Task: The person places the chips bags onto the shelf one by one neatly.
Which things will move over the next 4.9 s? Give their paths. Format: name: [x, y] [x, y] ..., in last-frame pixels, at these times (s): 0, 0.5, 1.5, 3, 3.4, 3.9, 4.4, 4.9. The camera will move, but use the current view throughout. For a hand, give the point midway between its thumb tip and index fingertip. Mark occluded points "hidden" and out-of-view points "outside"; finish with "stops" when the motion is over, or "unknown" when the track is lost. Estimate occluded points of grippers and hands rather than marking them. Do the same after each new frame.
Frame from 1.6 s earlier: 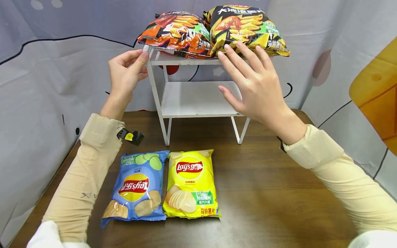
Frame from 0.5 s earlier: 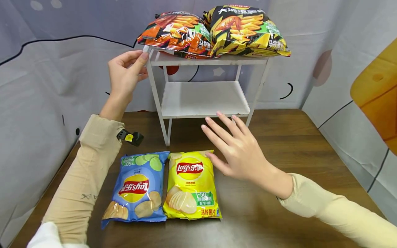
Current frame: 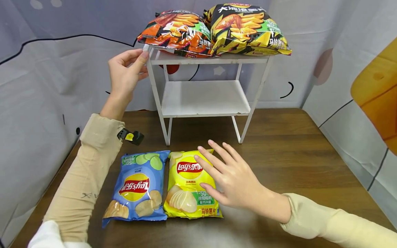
yellow Lay's chips bag: [192, 184] [192, 184] [192, 184] [191, 180] [191, 179] [191, 177] [193, 171] [198, 155]
right hand: [198, 168] [190, 188] [181, 206] [189, 190] [190, 187] [192, 183] [195, 180] [198, 167]

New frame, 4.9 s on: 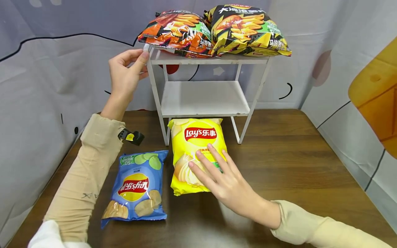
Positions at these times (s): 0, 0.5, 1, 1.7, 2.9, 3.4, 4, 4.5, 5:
yellow Lay's chips bag: [198, 155] [198, 129] [196, 113] [187, 98] [183, 93] stops
right hand: [198, 167] [196, 142] [192, 123] [183, 105] [180, 100] [177, 105] [176, 107] [173, 109] [173, 114]

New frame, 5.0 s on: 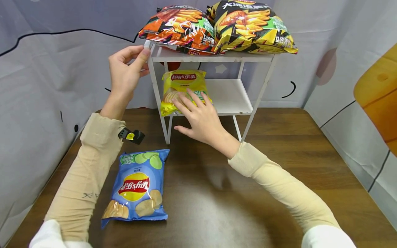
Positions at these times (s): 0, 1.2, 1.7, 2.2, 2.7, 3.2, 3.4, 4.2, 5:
right hand: [174, 113] [169, 150] [158, 177] [146, 192] [136, 204] [130, 205] [130, 206] [129, 195] [128, 196]

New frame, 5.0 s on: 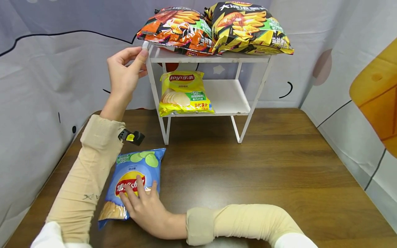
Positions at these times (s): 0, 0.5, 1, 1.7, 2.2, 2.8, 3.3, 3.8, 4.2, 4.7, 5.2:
blue Lay's chips bag: [134, 185] [135, 183] [137, 181] [145, 181] [151, 184] [165, 183] [186, 185] [202, 183] [212, 172] [227, 150] [232, 117]
right hand: [127, 197] [129, 193] [132, 190] [140, 188] [148, 192] [163, 193] [186, 195] [205, 192] [219, 184] [236, 160] [245, 128]

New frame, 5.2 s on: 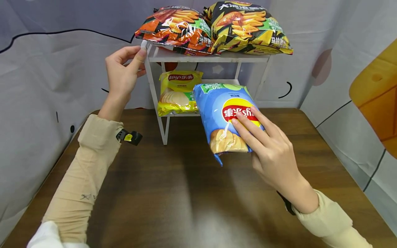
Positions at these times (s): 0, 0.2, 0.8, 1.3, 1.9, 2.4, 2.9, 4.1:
blue Lay's chips bag: [231, 117] [230, 102] [231, 84] [228, 85] [228, 87] [225, 86] [226, 88] hidden
right hand: [244, 128] [244, 113] [243, 93] [238, 93] [234, 94] [231, 93] [230, 95] unknown

